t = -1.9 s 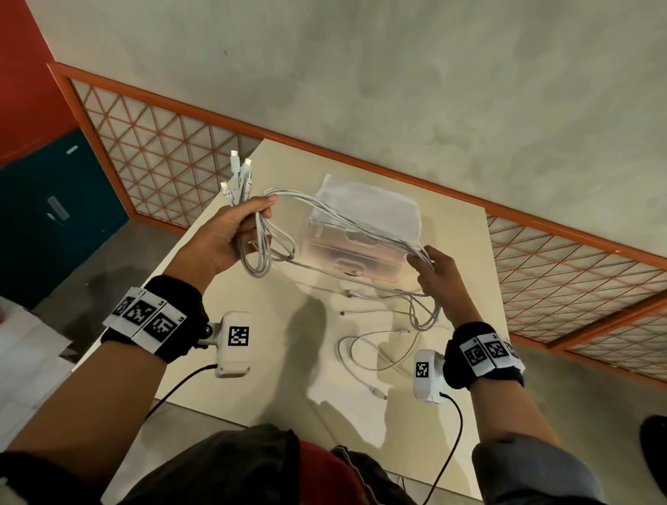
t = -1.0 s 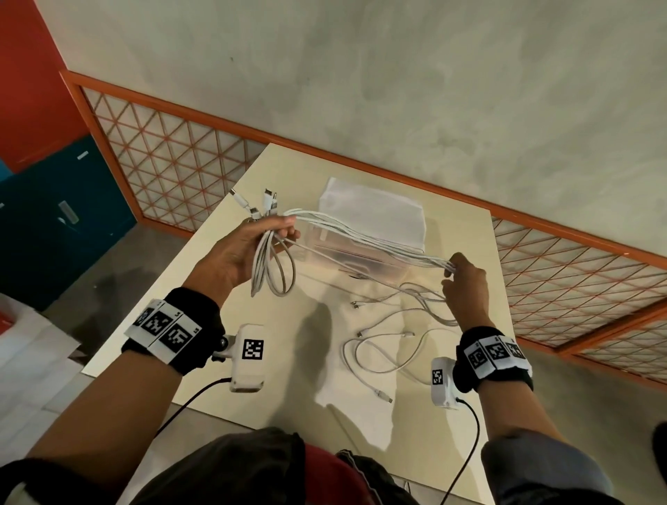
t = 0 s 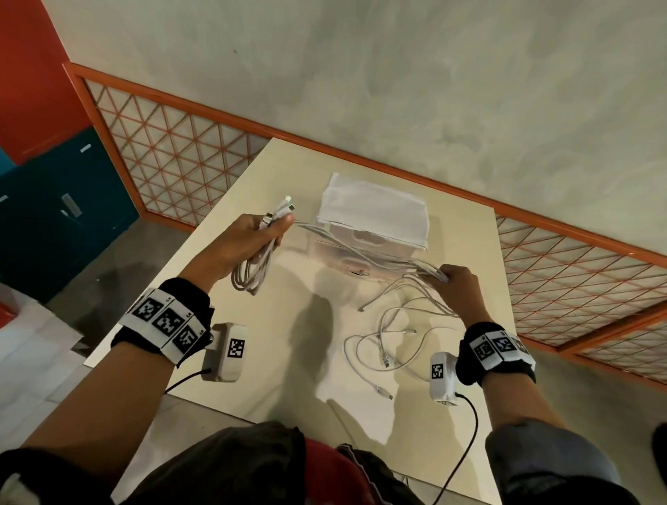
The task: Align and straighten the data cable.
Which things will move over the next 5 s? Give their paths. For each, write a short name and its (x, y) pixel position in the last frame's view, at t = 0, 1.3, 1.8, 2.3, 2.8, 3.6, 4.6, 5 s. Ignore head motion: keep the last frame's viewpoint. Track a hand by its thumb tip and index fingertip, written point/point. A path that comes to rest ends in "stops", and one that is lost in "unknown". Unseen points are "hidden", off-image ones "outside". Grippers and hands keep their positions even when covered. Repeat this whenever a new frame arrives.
bundle of white data cables: (349, 250) (341, 207) (305, 208) (304, 271) (310, 303) (314, 276) (361, 223) (373, 238)
single white data cable: (375, 357) (375, 357) (375, 357) (398, 340) (341, 312) hidden hidden hidden
left hand: (293, 215)/(278, 241) (302, 176)/(304, 176) (274, 163)/(270, 169) (312, 262)/(303, 253) (336, 247)/(319, 250) (320, 183)/(318, 204) (326, 188)/(325, 203) (314, 226)/(299, 231)
right hand: (420, 274)/(444, 289) (392, 295)/(392, 298) (365, 308)/(365, 286) (370, 328)/(373, 327) (330, 291)/(343, 267) (302, 315)/(299, 320) (363, 311)/(379, 312) (422, 255)/(418, 289)

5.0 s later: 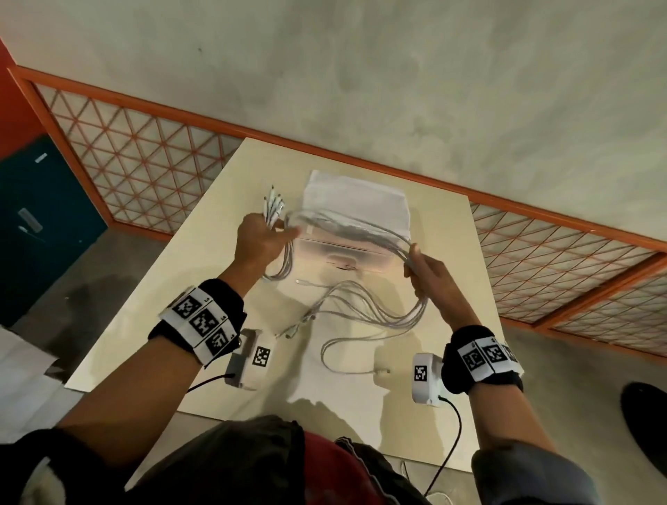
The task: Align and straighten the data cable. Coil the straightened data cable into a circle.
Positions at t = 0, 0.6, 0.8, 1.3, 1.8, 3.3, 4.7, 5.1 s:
bundle of white data cables: (360, 231) (341, 293) (341, 292) (344, 293) (345, 290) (344, 294) (333, 286) (339, 296)
left hand: (299, 224)/(284, 230) (333, 238)/(326, 250) (337, 242)/(330, 255) (342, 235)/(347, 252) (333, 222)/(339, 237) (335, 225)/(342, 232) (304, 214)/(310, 228) (341, 225)/(352, 230)
right hand: (408, 245)/(407, 278) (376, 256)/(384, 250) (385, 239)/(405, 212) (353, 229)/(347, 229) (353, 225)/(352, 221) (345, 225)/(347, 220) (368, 215)/(370, 207) (351, 213)/(355, 203)

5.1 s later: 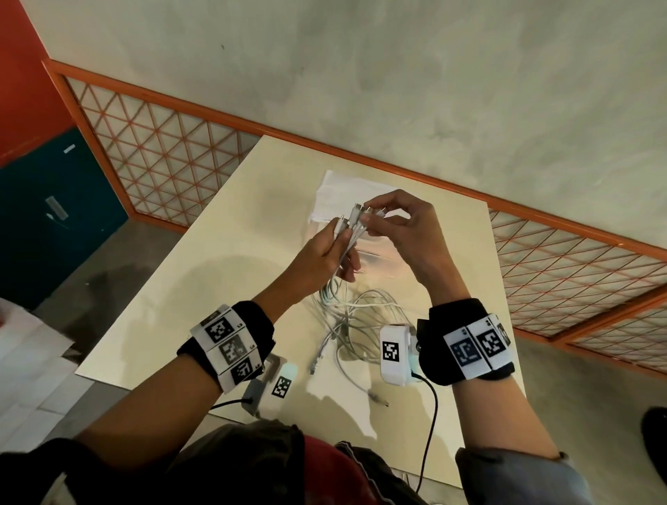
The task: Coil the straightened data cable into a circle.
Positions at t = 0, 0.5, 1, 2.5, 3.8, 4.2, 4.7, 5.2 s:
bundle of white data cables: (344, 302) (352, 303) (351, 304) (352, 302) (351, 303) (346, 298) (335, 281) (335, 278)
left hand: (350, 230)/(361, 235) (362, 233)/(367, 243) (364, 237)/(376, 259) (367, 240)/(374, 261) (365, 229)/(370, 251) (360, 223)/(363, 244) (321, 177)/(331, 202) (344, 235)/(315, 234)
right hand: (361, 218)/(365, 207) (372, 219)/(384, 215) (371, 223)/(366, 217) (369, 228)/(363, 223) (378, 220)/(379, 225) (370, 219)/(387, 205) (317, 249)/(319, 286) (336, 283)/(363, 295)

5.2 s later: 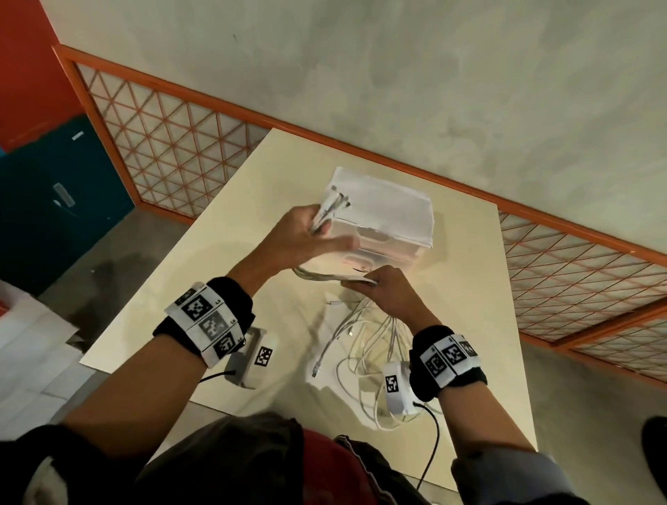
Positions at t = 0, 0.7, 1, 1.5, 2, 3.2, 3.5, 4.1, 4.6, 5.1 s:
bundle of white data cables: (344, 278) (356, 237) (367, 274) (364, 281) (374, 265) (331, 273) (339, 286) (365, 292) (365, 280) (356, 281)
left hand: (355, 235)/(326, 233) (280, 182)/(275, 192) (281, 241)/(260, 228) (372, 275)/(375, 279) (363, 234)/(355, 249) (333, 174)/(326, 205) (310, 226)/(312, 237) (355, 225)/(333, 255) (351, 215)/(341, 239) (373, 254)/(368, 268)
right hand: (343, 282)/(371, 296) (378, 312)/(397, 330) (395, 285)/(414, 311) (386, 235)/(387, 275) (385, 251)/(409, 280) (319, 279)/(316, 290) (339, 224)/(352, 260) (371, 220)/(385, 251) (386, 235)/(383, 243) (370, 230)/(373, 236)

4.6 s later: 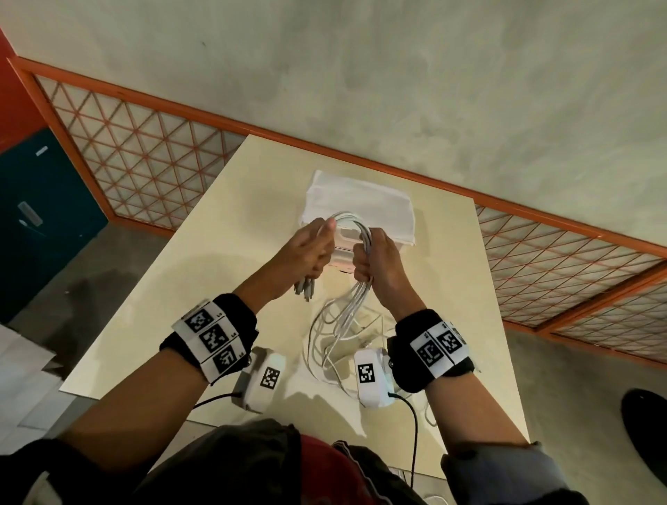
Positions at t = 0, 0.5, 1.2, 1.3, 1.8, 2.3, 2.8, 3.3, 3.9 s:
bundle of white data cables: (352, 281) (343, 283) (324, 247) (321, 243) (304, 230) (296, 258) (331, 247) (333, 261) (328, 271)
left hand: (334, 218)/(326, 242) (358, 255)/(354, 270) (316, 208)/(323, 231) (313, 205)/(325, 226) (298, 200)/(313, 221) (279, 198)/(287, 212) (347, 229)/(335, 246) (356, 236)/(362, 264) (350, 255)/(334, 285)
right hand: (370, 236)/(367, 244) (353, 231)/(356, 237) (327, 232)/(316, 263) (313, 248)/(318, 270) (307, 262)/(306, 279) (330, 296)/(328, 320) (340, 272)/(345, 262) (341, 274)/(360, 225) (348, 254)/(369, 281)

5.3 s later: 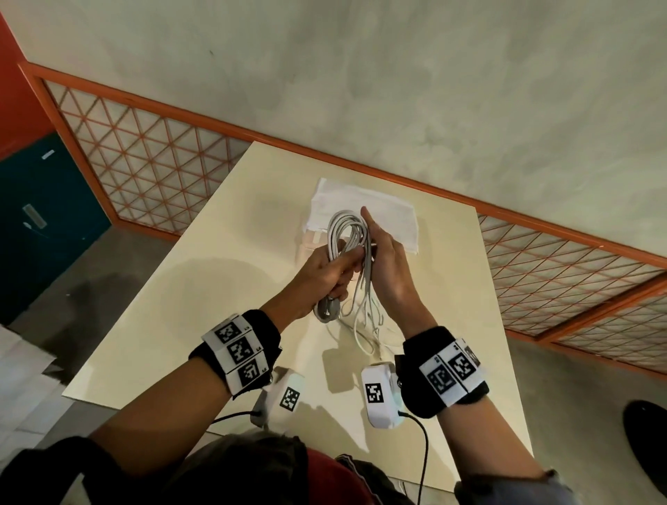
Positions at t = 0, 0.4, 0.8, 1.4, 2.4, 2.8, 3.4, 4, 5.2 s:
bundle of white data cables: (346, 255) (341, 252) (328, 249) (316, 238) (297, 240) (306, 249) (342, 250) (347, 266) (354, 279)
left hand: (361, 247)/(356, 271) (361, 242)/(360, 261) (349, 235)/(351, 255) (326, 220)/(333, 244) (289, 208)/(300, 223) (303, 203)/(307, 216) (359, 231)/(355, 247) (371, 251)/(372, 277) (359, 226)/(384, 281)
right hand: (375, 221)/(359, 205) (384, 199)/(344, 213) (362, 226)/(323, 238) (340, 256)/(336, 264) (319, 273)/(300, 252) (336, 298)/(315, 263) (355, 290)/(372, 267) (357, 295)/(370, 233) (378, 238)/(396, 267)

